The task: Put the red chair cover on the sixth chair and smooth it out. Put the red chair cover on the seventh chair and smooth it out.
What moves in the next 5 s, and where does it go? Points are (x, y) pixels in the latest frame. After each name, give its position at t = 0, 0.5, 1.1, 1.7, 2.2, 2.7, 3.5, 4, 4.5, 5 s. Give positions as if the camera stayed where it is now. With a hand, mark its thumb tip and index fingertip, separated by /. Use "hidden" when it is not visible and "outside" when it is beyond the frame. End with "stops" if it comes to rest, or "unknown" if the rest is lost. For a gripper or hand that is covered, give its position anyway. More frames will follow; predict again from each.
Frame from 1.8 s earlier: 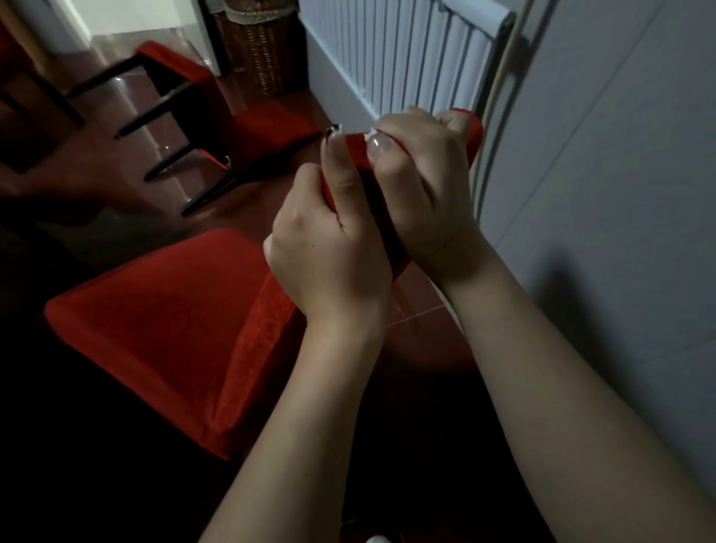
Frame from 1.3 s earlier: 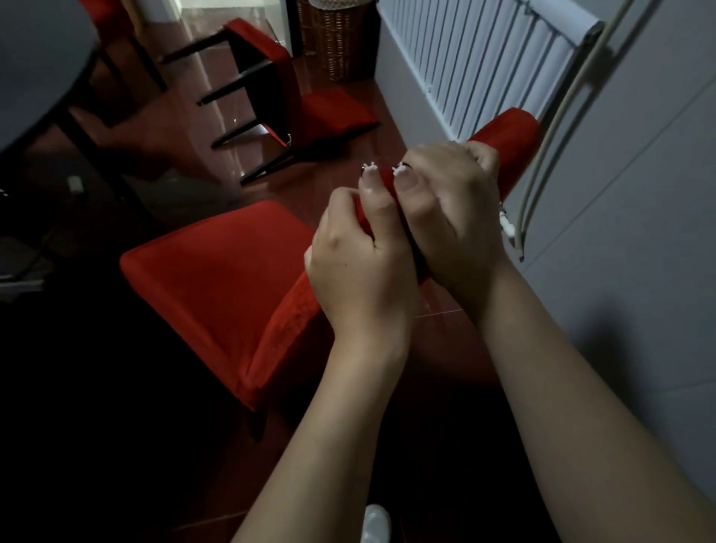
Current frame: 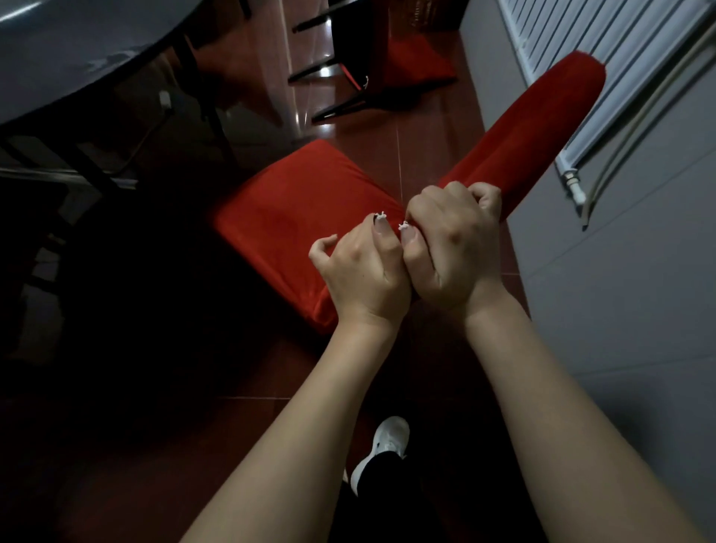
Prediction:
red-covered dining chair: (352, 213) (357, 213) (386, 218) stops
left hand: (374, 215)/(401, 250) (374, 225)/(396, 254) (393, 188)/(389, 177) (648, 125)/(626, 95) outside outside outside outside outside outside
right hand: (410, 213)/(419, 227) (402, 221)/(413, 231) (458, 150)/(446, 151) (698, 148)/(687, 127) outside outside outside outside outside outside

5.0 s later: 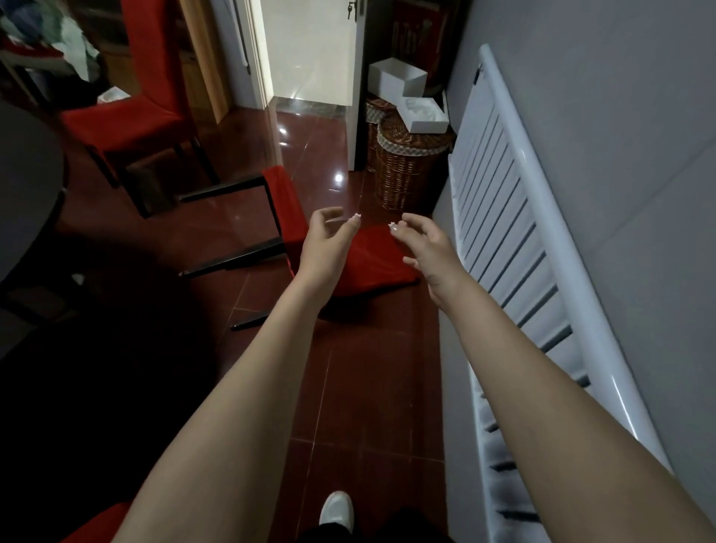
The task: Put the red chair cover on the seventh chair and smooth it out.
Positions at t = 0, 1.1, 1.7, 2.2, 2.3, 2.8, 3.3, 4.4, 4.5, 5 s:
red-covered dining chair: (300, 241) (300, 241) (300, 241) (300, 241) (300, 241) (300, 241) (300, 241) (327, 275) (328, 273) (326, 267)
left hand: (357, 214)/(345, 209) (369, 158)/(365, 156) (352, 145)/(348, 146) (363, 173)/(360, 175) (364, 179)/(361, 182) (366, 221)/(366, 226) (361, 263)/(363, 278) (363, 278)/(365, 283) (363, 278)/(365, 284) (361, 274)/(363, 279)
right hand: (388, 225)/(398, 213) (389, 161)/(392, 162) (363, 152)/(367, 156) (370, 178)/(372, 179) (373, 184)/(374, 187) (379, 224)/(379, 229) (368, 261)/(375, 278) (370, 278)/(371, 284) stops

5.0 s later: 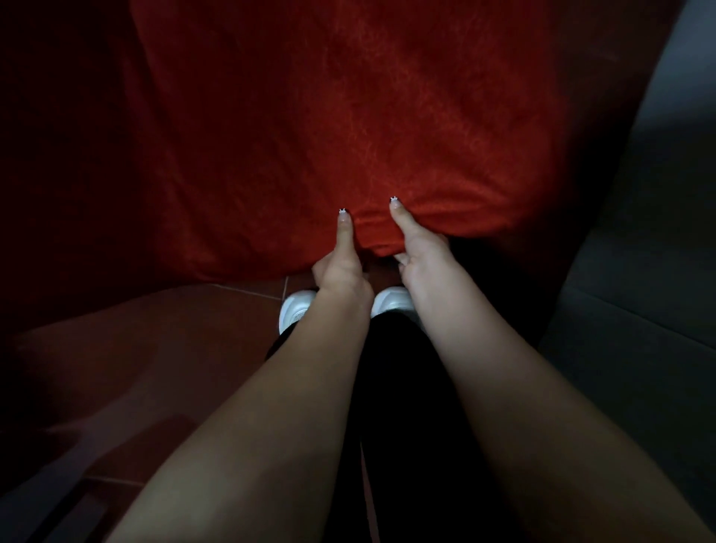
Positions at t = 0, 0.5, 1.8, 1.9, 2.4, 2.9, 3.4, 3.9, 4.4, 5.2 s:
red-covered dining chair: (213, 146) (142, 94) outside outside hidden hidden hidden hidden hidden outside
left hand: (352, 209)/(356, 239) (340, 164)/(333, 221) unknown
right hand: (380, 201)/(388, 218) (386, 158)/(399, 199) unknown

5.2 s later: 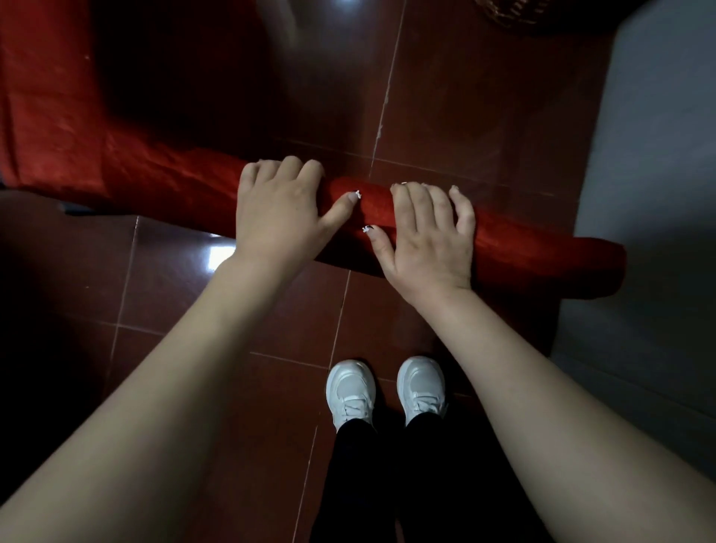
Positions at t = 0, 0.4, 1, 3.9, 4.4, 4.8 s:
red-covered dining chair: (162, 179) (183, 256) (184, 274) (436, 282) (659, 267) hidden
left hand: (352, 188)/(313, 174) (381, 230)/(336, 221) (387, 268)/(360, 228) (700, 270)/(621, 294) outside unknown
right hand: (374, 217)/(405, 182) (409, 253)/(429, 214) (409, 277)/(437, 229) unknown

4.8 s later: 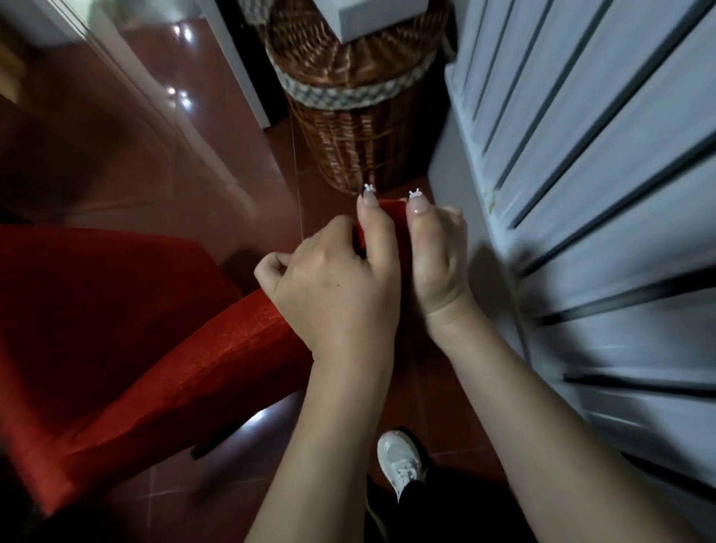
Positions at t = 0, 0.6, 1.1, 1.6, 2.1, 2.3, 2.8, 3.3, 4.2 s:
red-covered dining chair: (185, 364) (105, 360) (20, 391) outside outside outside outside outside outside

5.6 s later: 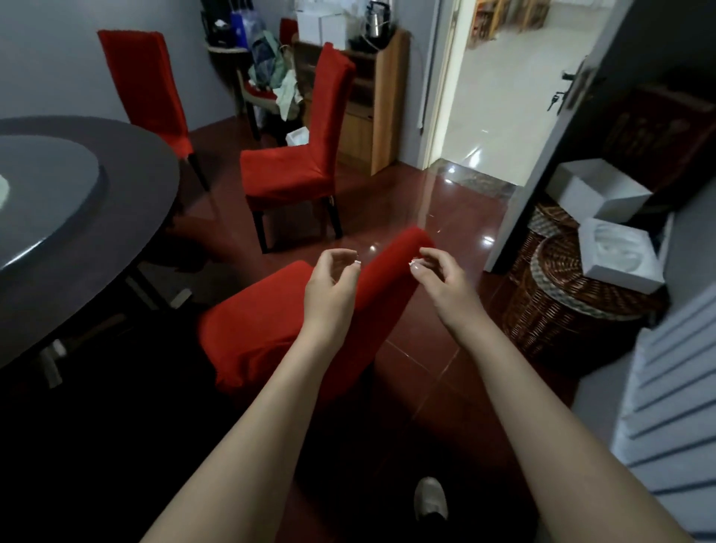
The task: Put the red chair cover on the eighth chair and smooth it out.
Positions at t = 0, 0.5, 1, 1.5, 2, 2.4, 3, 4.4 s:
left hand: (355, 262)/(360, 254) (483, 199)/(491, 188) (527, 171)/(528, 162) (481, 128)/(473, 121) (459, 101)/(456, 96) (452, 81)/(448, 75) (434, 63)/(430, 59) (395, 41)/(393, 37)
right hand: (410, 263)/(414, 247) (519, 206)/(523, 194) (561, 164)/(561, 157) (504, 129)/(504, 126) (472, 107)/(472, 103) (466, 82)/(465, 81) (442, 67)/(440, 66) (398, 40)/(394, 41)

